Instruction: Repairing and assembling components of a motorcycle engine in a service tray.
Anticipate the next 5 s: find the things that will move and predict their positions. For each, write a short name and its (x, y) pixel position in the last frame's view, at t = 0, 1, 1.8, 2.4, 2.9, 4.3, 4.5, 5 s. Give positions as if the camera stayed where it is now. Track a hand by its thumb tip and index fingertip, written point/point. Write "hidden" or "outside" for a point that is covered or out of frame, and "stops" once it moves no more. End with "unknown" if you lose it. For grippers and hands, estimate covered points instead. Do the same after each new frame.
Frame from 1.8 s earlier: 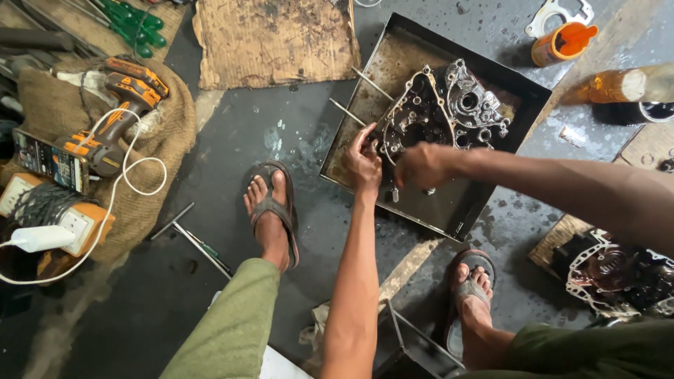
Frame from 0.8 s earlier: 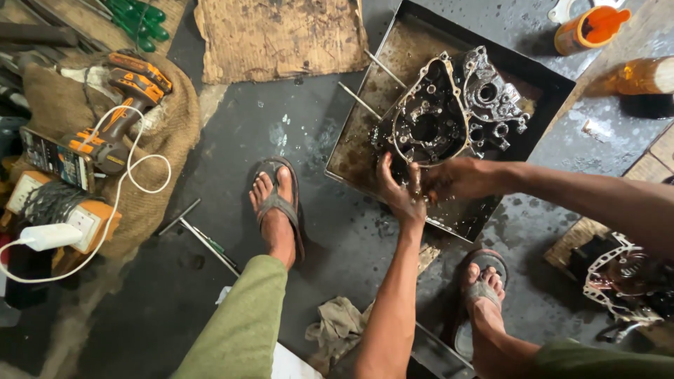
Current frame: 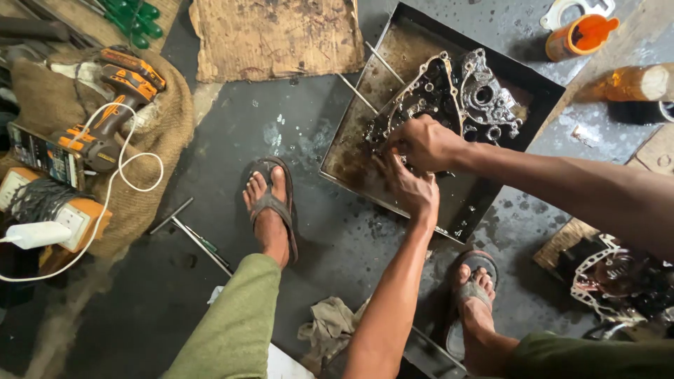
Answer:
left hand: (429, 167)/(386, 149) (391, 140)/(383, 139) (376, 151)/(364, 127) (407, 140)/(384, 116) (427, 149)/(387, 133) (372, 151)/(350, 124) stops
right hand: (400, 150)/(388, 147) (445, 206)/(440, 195) (422, 199)/(418, 196) (399, 133)/(393, 129) (393, 137)/(383, 132) (411, 206)/(414, 205) (404, 182)/(400, 179) (374, 139)/(368, 134)

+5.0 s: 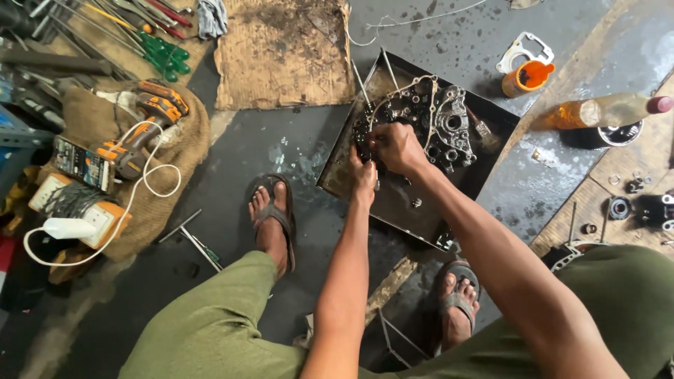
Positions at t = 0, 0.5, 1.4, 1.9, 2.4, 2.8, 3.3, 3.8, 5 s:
left hand: (373, 163)/(355, 142) (382, 165)/(361, 151) (390, 171)/(376, 163) (392, 159)/(395, 158) (388, 156)/(400, 154) (388, 150)/(402, 152) (393, 163)/(397, 158) (408, 170)/(393, 158) (423, 168)/(414, 162)
right hand: (376, 142)/(371, 139) (374, 143)/(363, 138) (400, 222)/(407, 216) (418, 192)/(419, 187) (416, 159)/(413, 152) (420, 157)/(416, 149) (426, 164)/(421, 156) (426, 203)/(431, 200) (424, 168)/(417, 154)

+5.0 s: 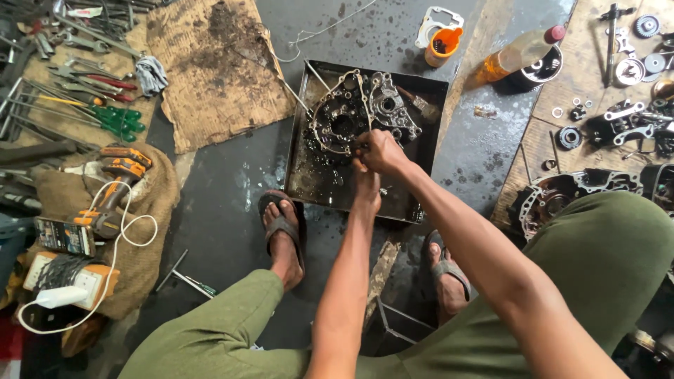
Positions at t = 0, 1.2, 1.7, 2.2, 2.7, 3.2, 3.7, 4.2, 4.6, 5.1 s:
grey engine crankcase half with two long studs: (362, 116) (362, 116) (362, 116) (361, 121) (357, 134) (355, 129) (346, 127) stops
left hand: (372, 156)/(366, 153) (346, 189)/(359, 171) (346, 159)/(352, 143) (335, 166)/(340, 133) (364, 180)/(344, 161) (386, 165)/(358, 156) (375, 166)/(366, 134) (391, 161)/(394, 139) (383, 154)/(387, 140) (383, 150)/(382, 135)
right hand: (364, 155)/(356, 145) (388, 204)/(395, 194) (379, 212)/(390, 196) (381, 209)/(390, 195) (378, 215)/(392, 196) (390, 199)/(388, 183) (388, 195)/(393, 187) (404, 133)/(402, 128) (408, 100)/(397, 101) (402, 111)/(393, 108)

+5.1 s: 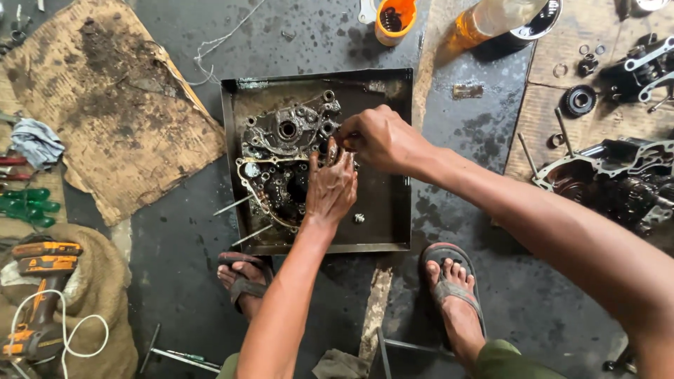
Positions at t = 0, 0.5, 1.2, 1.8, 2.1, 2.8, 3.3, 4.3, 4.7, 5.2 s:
left hand: (351, 172)/(347, 149) (342, 188)/(343, 161) (340, 180)/(321, 147) (323, 186)/(302, 157) (316, 194)/(303, 159) (303, 197)/(299, 158) (306, 197)/(308, 159) (327, 196)/(325, 177) (330, 215)/(335, 191) (330, 214)/(341, 197)
right hand: (354, 144)/(341, 139) (365, 168)/(353, 155) (379, 231)/(365, 220) (322, 177)/(310, 169) (312, 177)/(299, 171) (311, 173)/(300, 168) (319, 175)/(306, 170) (366, 240)/(348, 220) (373, 235)/(367, 230) (345, 190)/(327, 186)

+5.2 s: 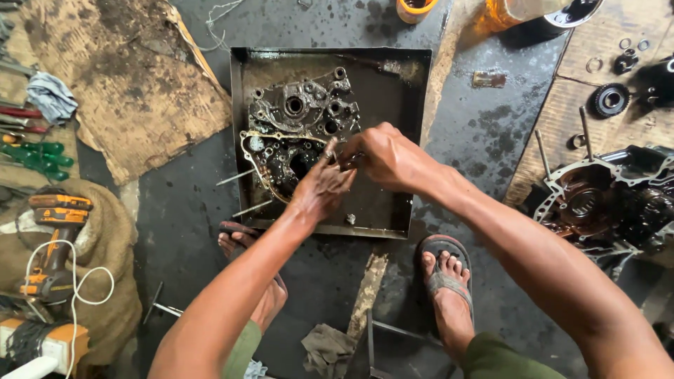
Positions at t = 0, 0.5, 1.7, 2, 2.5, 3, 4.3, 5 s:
left hand: (346, 184)/(359, 167) (346, 190)/(354, 165) (345, 178)/(335, 165) (344, 178)/(351, 152) (346, 203)/(352, 183) (342, 206)/(344, 176) (310, 165)/(300, 119) (322, 170)/(301, 120)
right hand: (363, 160)/(345, 154) (355, 149)/(338, 147) (373, 216)/(375, 210) (366, 183)/(349, 169) (352, 174)/(338, 164) (361, 165)/(343, 158) (317, 141)/(304, 137) (322, 135)/(305, 132)

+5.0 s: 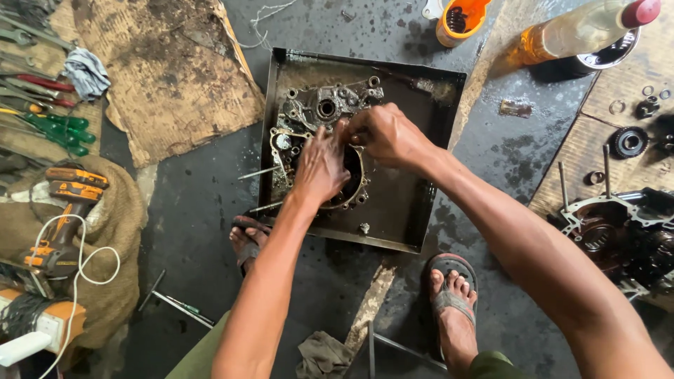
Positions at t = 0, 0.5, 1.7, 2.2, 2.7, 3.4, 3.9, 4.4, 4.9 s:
left hand: (347, 173)/(336, 120) (366, 180)/(355, 129) (349, 115)/(349, 105) (354, 125)/(351, 116) (361, 112)/(351, 103) (359, 117)/(353, 114) (374, 139)/(386, 111) (377, 119)/(387, 114) (380, 145)/(386, 132)
right hand: (362, 137)/(345, 132) (386, 157)/(387, 150) (381, 127)/(370, 122) (371, 108)/(359, 101) (373, 103)/(359, 94) (395, 126)/(393, 120) (408, 227)/(386, 205) (404, 146)/(398, 142) (398, 114)/(391, 106)

